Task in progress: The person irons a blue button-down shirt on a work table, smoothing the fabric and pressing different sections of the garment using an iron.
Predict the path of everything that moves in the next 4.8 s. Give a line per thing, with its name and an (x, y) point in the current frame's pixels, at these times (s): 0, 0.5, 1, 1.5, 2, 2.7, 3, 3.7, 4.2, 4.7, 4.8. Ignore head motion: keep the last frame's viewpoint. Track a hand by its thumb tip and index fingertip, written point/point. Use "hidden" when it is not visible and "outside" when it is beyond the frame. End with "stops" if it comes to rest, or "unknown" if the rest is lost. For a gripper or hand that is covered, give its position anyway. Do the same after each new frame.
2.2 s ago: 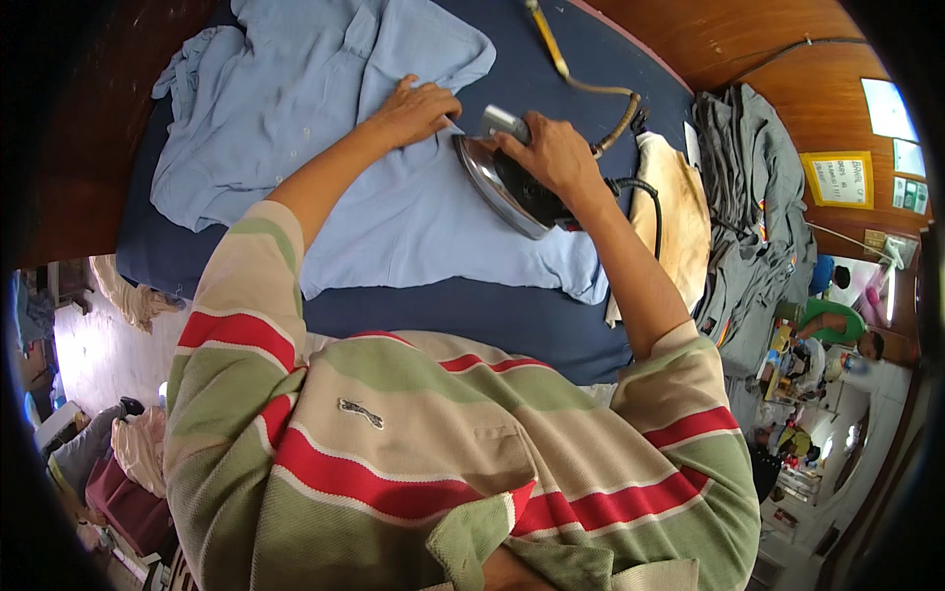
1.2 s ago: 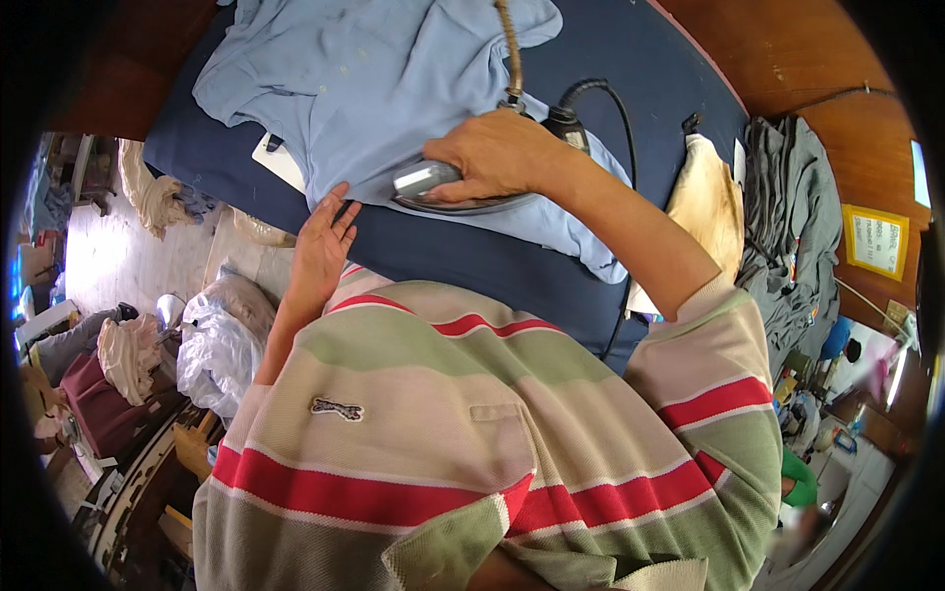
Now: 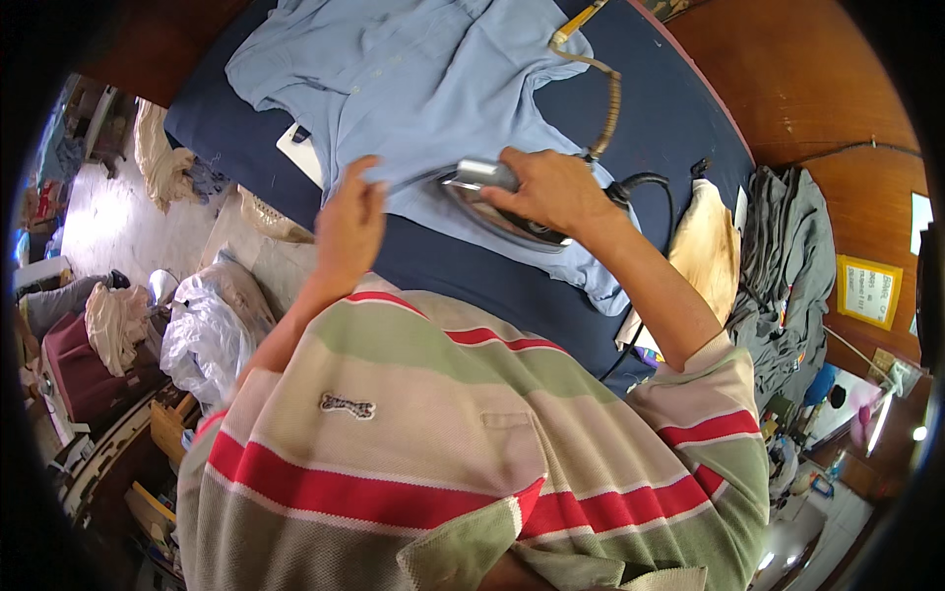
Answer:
steel steam iron: (509, 207) (587, 186) (588, 179) (560, 231) (567, 213) (560, 226) (596, 204) (536, 194) (469, 211) (483, 205) (526, 201)
light blue button-down shirt: (421, 100) (421, 100) (421, 100) (421, 100) (421, 100) (449, 55) (445, 52) (425, 90) stops
left hand: (388, 189)/(384, 166) (444, 212)/(446, 169) (435, 216)/(439, 173) (538, 131)/(551, 113) (550, 128)/(555, 119) (601, 178)/(595, 171) (533, 126)/(534, 116) (421, 152)/(425, 131) (410, 142)/(413, 118) stops
right hand: (484, 195)/(510, 173) (582, 134)/(607, 138) (589, 126)/(609, 135) (565, 199)/(588, 193) (571, 184)/(593, 177) (571, 204)/(582, 187) (606, 166)/(624, 159) (520, 171)/(538, 153) (438, 215)/(457, 189) (459, 206)/(471, 177) (503, 205)/(514, 176)

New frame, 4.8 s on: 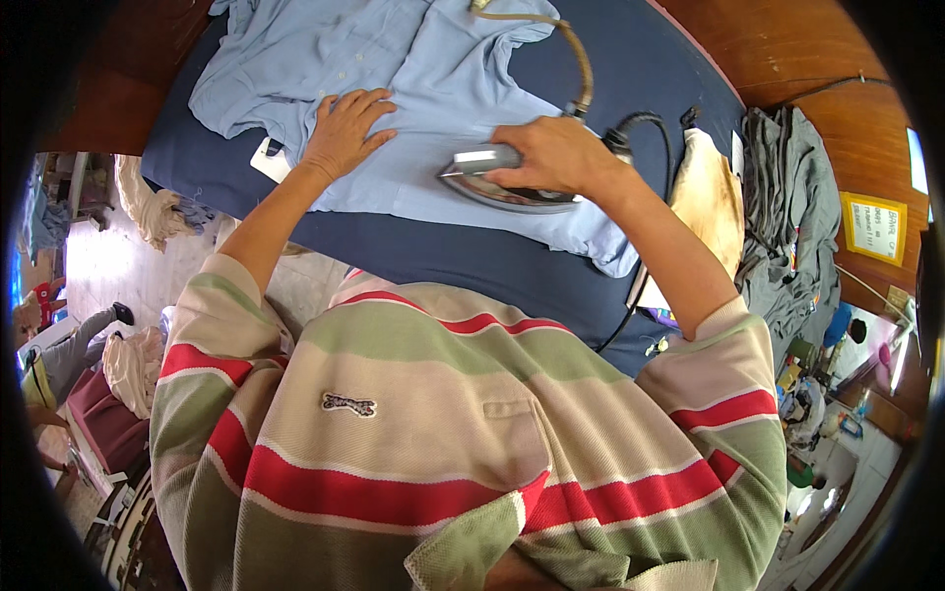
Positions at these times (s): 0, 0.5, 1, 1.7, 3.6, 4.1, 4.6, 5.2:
steel steam iron: (517, 177) (563, 167) (561, 196) (702, 226) stops
light blue button-down shirt: (396, 89) (396, 89) (396, 89) (385, 92) hidden (413, 151) (407, 160) (382, 126)
left hand: (390, 134)/(388, 109) (388, 136)/(387, 112) (411, 194)/(421, 163) (458, 184)/(471, 192) unknown
right hand: (491, 187)/(499, 155) (554, 131)/(577, 122) (564, 184)/(569, 152) (722, 194)/(742, 180) (864, 271)/(866, 234) (549, 296)/(561, 276) (565, 344)/(580, 338) (534, 214)/(533, 207)

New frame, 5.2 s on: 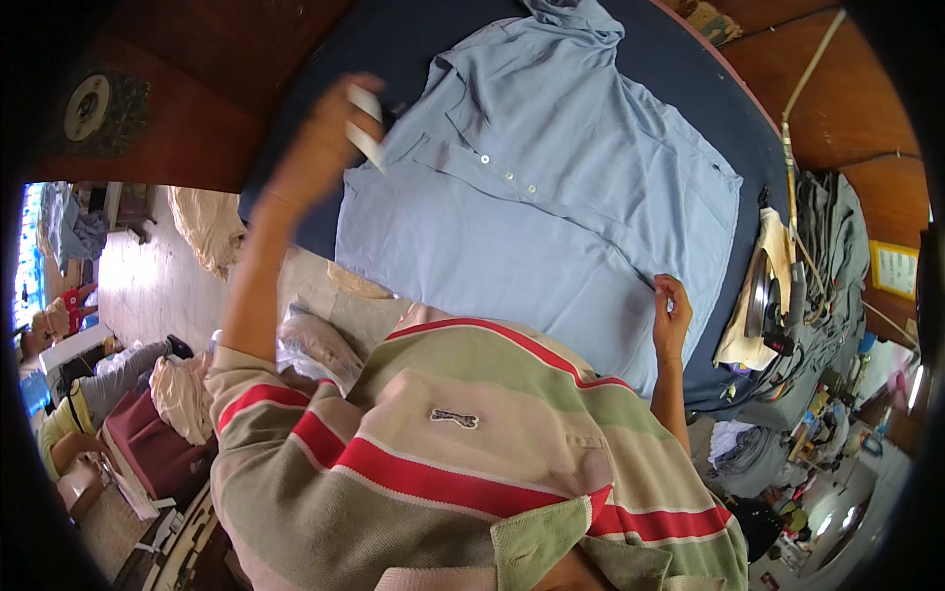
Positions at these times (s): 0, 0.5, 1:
light blue button-down shirt: (546, 207) (541, 203) (553, 188)
left hand: (360, 129)/(376, 113) (311, 196)/(305, 178) (382, 62)/(384, 48)
right hand: (659, 289)/(658, 283) (688, 241)/(690, 227) (716, 176)/(731, 169)

